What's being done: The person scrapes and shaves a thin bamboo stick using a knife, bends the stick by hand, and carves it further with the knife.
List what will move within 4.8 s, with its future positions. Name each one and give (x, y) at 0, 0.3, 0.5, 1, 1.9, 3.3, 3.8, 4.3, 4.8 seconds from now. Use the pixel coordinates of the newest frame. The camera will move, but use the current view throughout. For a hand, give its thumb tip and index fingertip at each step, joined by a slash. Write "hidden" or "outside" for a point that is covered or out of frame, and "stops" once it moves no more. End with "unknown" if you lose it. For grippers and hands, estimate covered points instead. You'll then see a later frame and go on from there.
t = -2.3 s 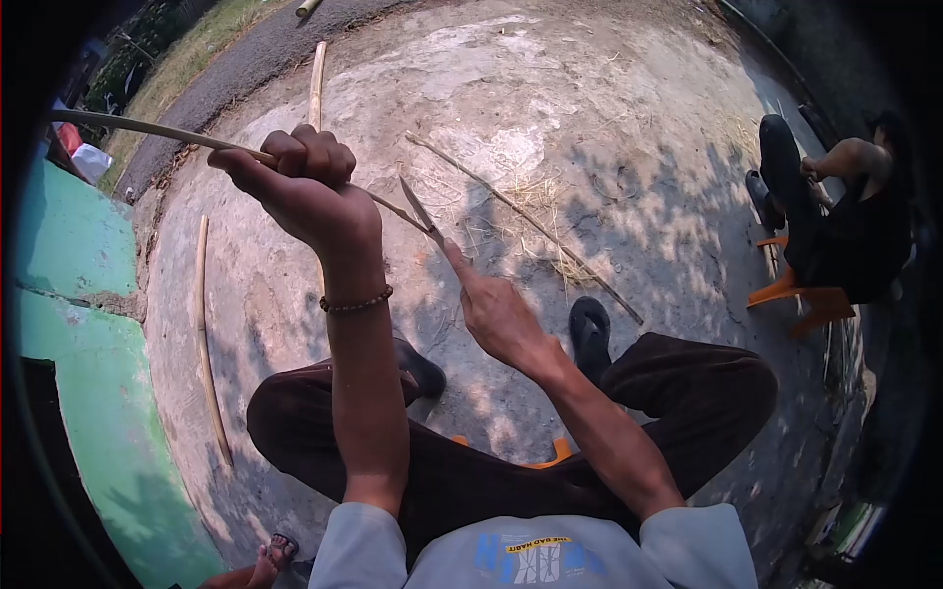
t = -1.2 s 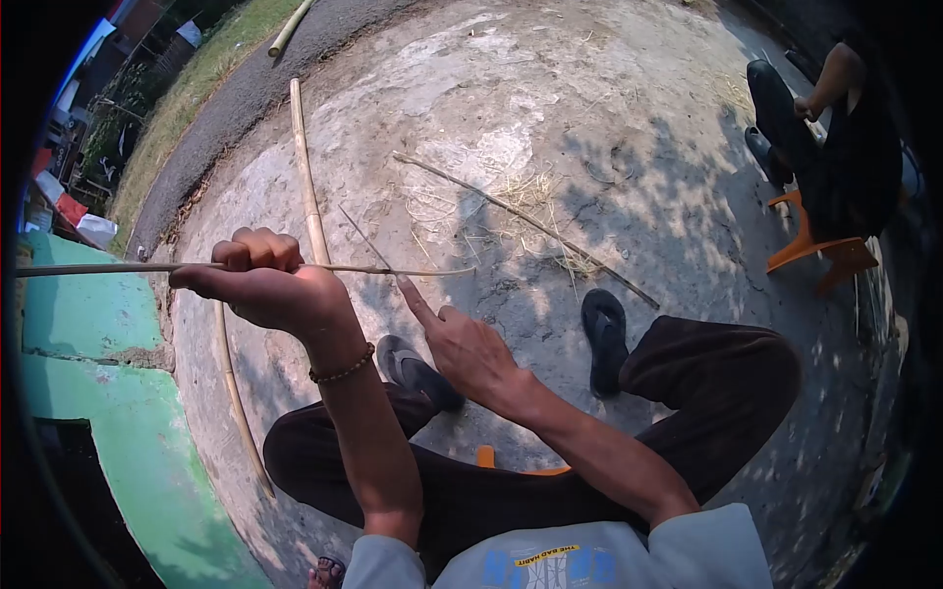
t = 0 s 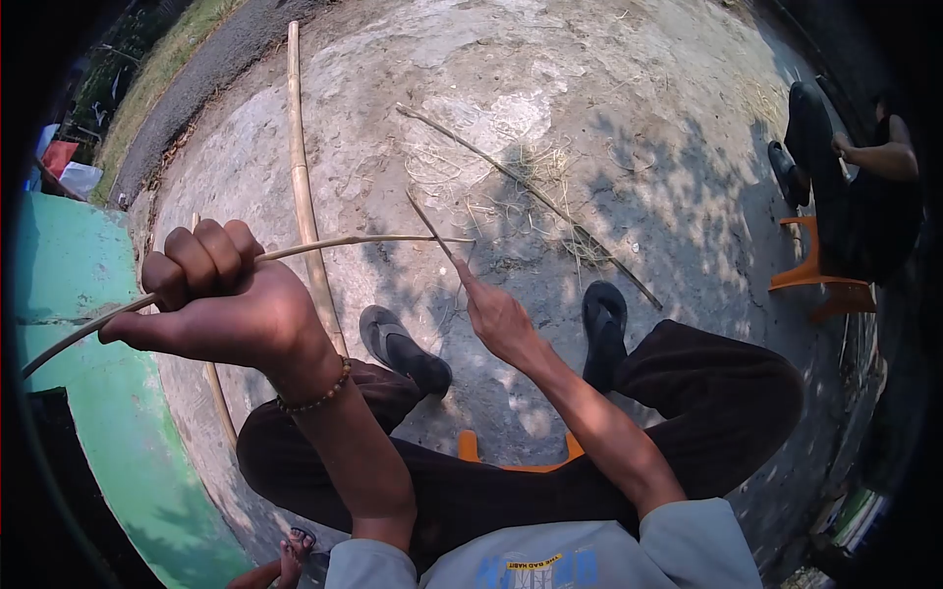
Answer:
thin bamboo stick: (259, 258) (244, 278) (243, 287) (230, 299) (229, 303) (242, 284) (249, 283) (233, 265) (241, 263)
long dark-bladed knife: (441, 240) (416, 242) (462, 248) (350, 241) (424, 254) (497, 248) (469, 247) (471, 247) (459, 257)
left hand: (103, 330)/(186, 297) (106, 347)/(178, 314) (109, 352)/(173, 327) (111, 356)/(168, 333) (113, 358)/(171, 334) (102, 338)/(173, 320) (100, 326)/(179, 310) (99, 298)/(172, 282) (100, 304)/(177, 284)
right hand: (475, 299)/(463, 253) (453, 303)/(440, 260) (485, 295)/(476, 255) (403, 312)/(377, 261) (454, 307)/(443, 265) (502, 292)/(509, 255) (481, 294)/(480, 259) (484, 283)/(482, 250) (478, 297)/(475, 263)

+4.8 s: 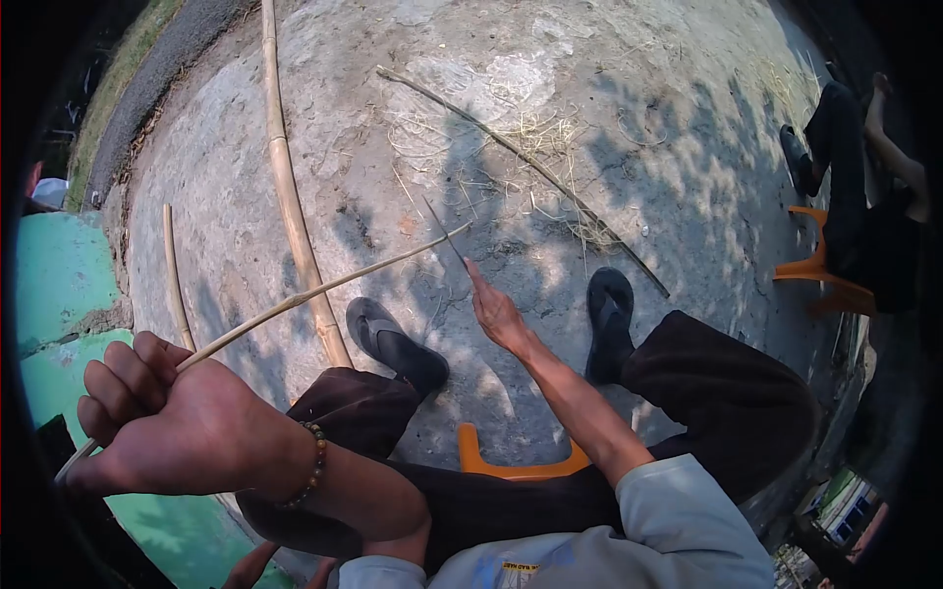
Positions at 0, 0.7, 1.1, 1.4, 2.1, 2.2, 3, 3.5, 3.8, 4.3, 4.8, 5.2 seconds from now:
thin bamboo stick: (189, 362) (197, 380) (201, 360) (195, 370) (176, 445) (169, 485) (200, 441) (201, 449) (207, 447) (205, 450) (202, 451) (200, 442)
long dark-bladed knife: (454, 247) (480, 217) (472, 229) (485, 224) (486, 230) (487, 232) (456, 276) (453, 271) (472, 277) (481, 293) (486, 300) (489, 302)
right hand: (476, 291)/(473, 254) (489, 268)/(495, 230) (497, 272)/(493, 240) (509, 260)/(501, 232) (514, 261)/(507, 237) (509, 261)/(503, 238) (490, 323)/(482, 286) (489, 318)/(479, 282) (506, 323)/(497, 288) (498, 333)/(498, 300) (502, 337)/(501, 305) (518, 337)/(508, 309)

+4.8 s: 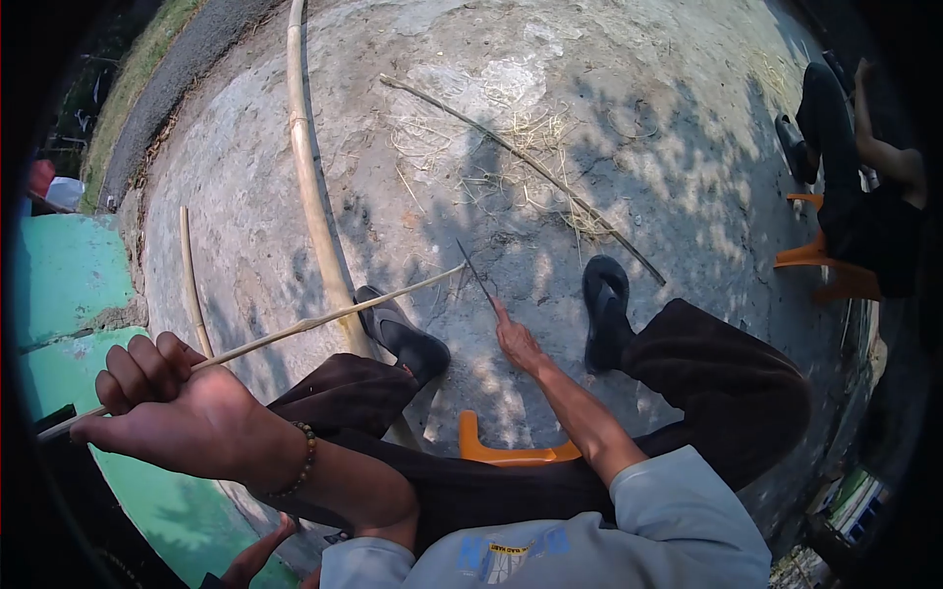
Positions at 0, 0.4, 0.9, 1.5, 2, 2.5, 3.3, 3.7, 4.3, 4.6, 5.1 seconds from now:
thin bamboo stick: (205, 364) (204, 356) (191, 339) (201, 361) (196, 356) (191, 357) (167, 451) (182, 370) (179, 364) (182, 361) (186, 372)
long dark-bladed knife: (483, 287) (488, 291) (488, 292) (485, 292) (477, 289) (481, 284) (491, 289) (528, 251) (459, 269) (355, 232) (364, 280)
left hand: (78, 424)/(135, 401) (69, 402)/(128, 395) (76, 393)/(123, 374) (76, 405)/(130, 393) (77, 400)/(129, 389) (83, 412)/(128, 385) (101, 515)/(126, 495) (86, 437)/(127, 409) (89, 426)/(129, 410) (84, 421)/(127, 409) (98, 460)/(137, 423)
right hand: (500, 323)/(498, 293) (516, 324)/(506, 298) (509, 322)/(504, 299) (506, 320)/(503, 306) (498, 318)/(496, 283) (510, 320)/(496, 285) (518, 326)/(506, 295) (539, 280)/(545, 249) (489, 297)/(477, 269) (386, 289)/(377, 229) (404, 337)/(398, 298)

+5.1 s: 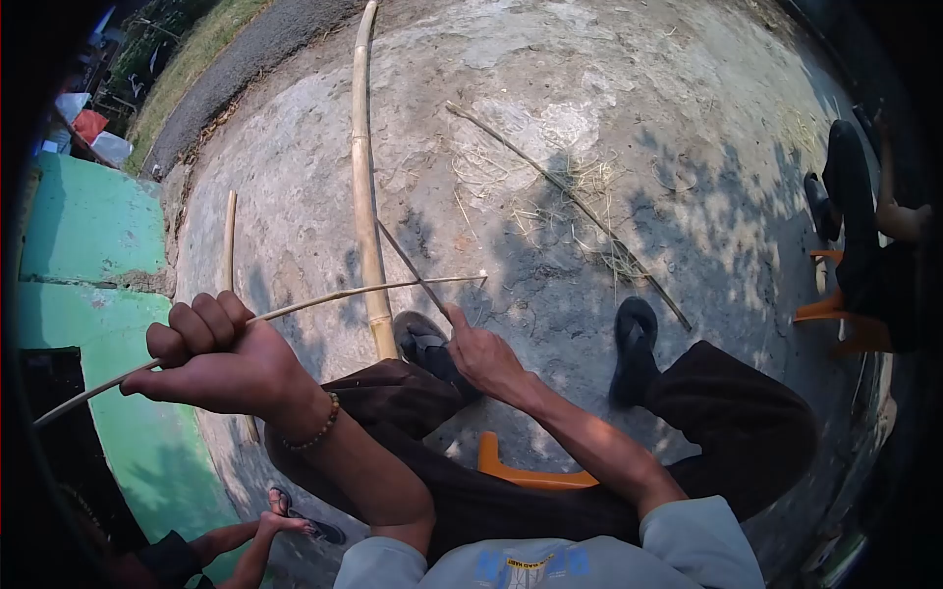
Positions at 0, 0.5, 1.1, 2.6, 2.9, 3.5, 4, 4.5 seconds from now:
thin bamboo stick: (256, 320) (278, 315) (272, 315) (292, 298) (301, 297) (305, 291) (286, 293) (299, 299)
long dark-bladed knife: (424, 284) (501, 293) (456, 279) (447, 280) (490, 261) (450, 273) (495, 227) (475, 286)
left hand: (123, 381)/(185, 355) (123, 382)/(201, 354) (119, 377)/(192, 354) (118, 357)/(201, 344) (115, 364)/(206, 349) (119, 368)/(210, 345) (114, 353)/(195, 341) (117, 364)/(203, 354)
right hand: (454, 343)/(454, 306) (510, 330)/(518, 311) (466, 326)/(467, 287) (480, 325)/(471, 288) (509, 301)/(509, 270) (488, 318)/(477, 289) (515, 267)/(515, 233) (505, 318)/(505, 301)

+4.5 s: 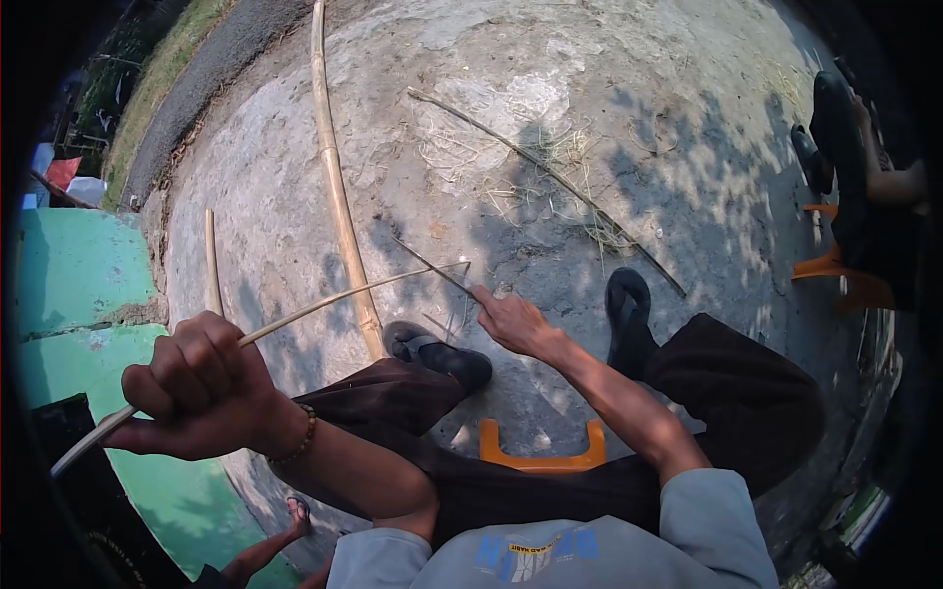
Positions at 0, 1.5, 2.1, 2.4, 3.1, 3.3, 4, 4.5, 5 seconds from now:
thin bamboo stick: (248, 339) (249, 338) (248, 332) (252, 338) (261, 341) (264, 342) (210, 354) (177, 386) (198, 378)
long dark-bladed knife: (449, 278) (433, 238) (523, 231) (435, 260) (557, 204) (478, 264) (453, 246) (528, 288) (450, 224)
left hand: (102, 434)/(170, 409) (98, 426)/(169, 404) (98, 410)/(168, 387) (103, 416)/(173, 396) unknown
right hand: (484, 307)/(483, 289) (471, 285)/(469, 264) (525, 262)/(529, 255) (471, 281)/(475, 277) (559, 235)/(560, 229) (509, 292)/(505, 283) (484, 280)/(475, 237) (546, 320)/(539, 289) (477, 269)/(475, 213)

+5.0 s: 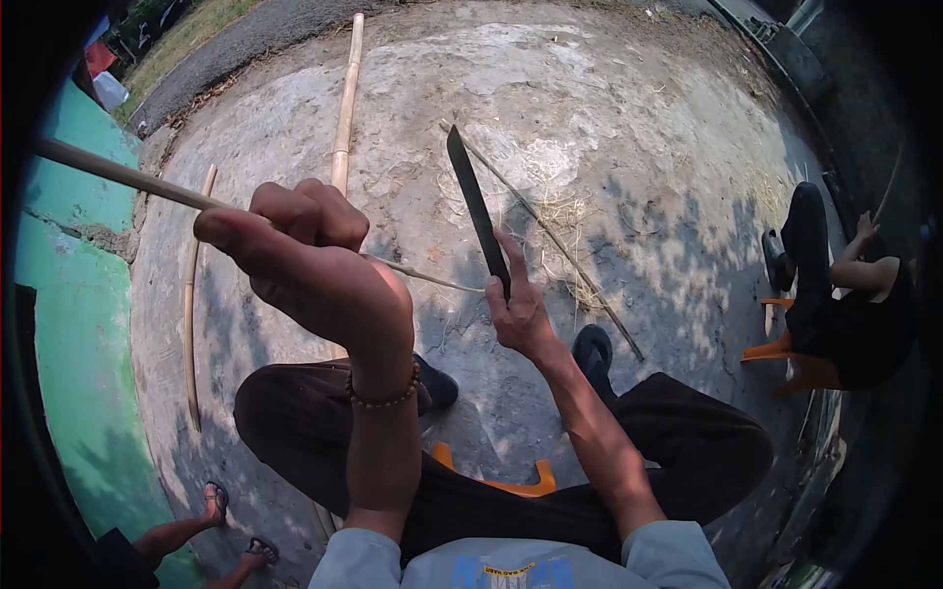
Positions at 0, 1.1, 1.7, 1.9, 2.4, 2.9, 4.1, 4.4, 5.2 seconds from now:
thin bamboo stick: (317, 239) (412, 238) (402, 219) (388, 221) (254, 317) (254, 316) (206, 317) (130, 347) outside
long dark-bladed knife: (486, 236) (480, 288) (506, 318) (506, 317) (516, 310) (427, 319) (432, 310) (533, 326) (444, 196)
left hand: (191, 220)/(293, 247) (235, 166)/(327, 232) (248, 156)/(313, 218) (243, 165)/(299, 216) (91, 287)/(167, 316) (137, 253)/(239, 282) (117, 309)/(194, 304) (90, 348)/(143, 352) unknown
right hand: (499, 280)/(509, 233) (491, 336)/(500, 298) (513, 352)/(517, 325) (518, 354)/(519, 324) (522, 336)/(526, 308) (448, 363)/(448, 325) (454, 349)/(455, 330) (532, 337)/(541, 331) (480, 249)/(466, 244)

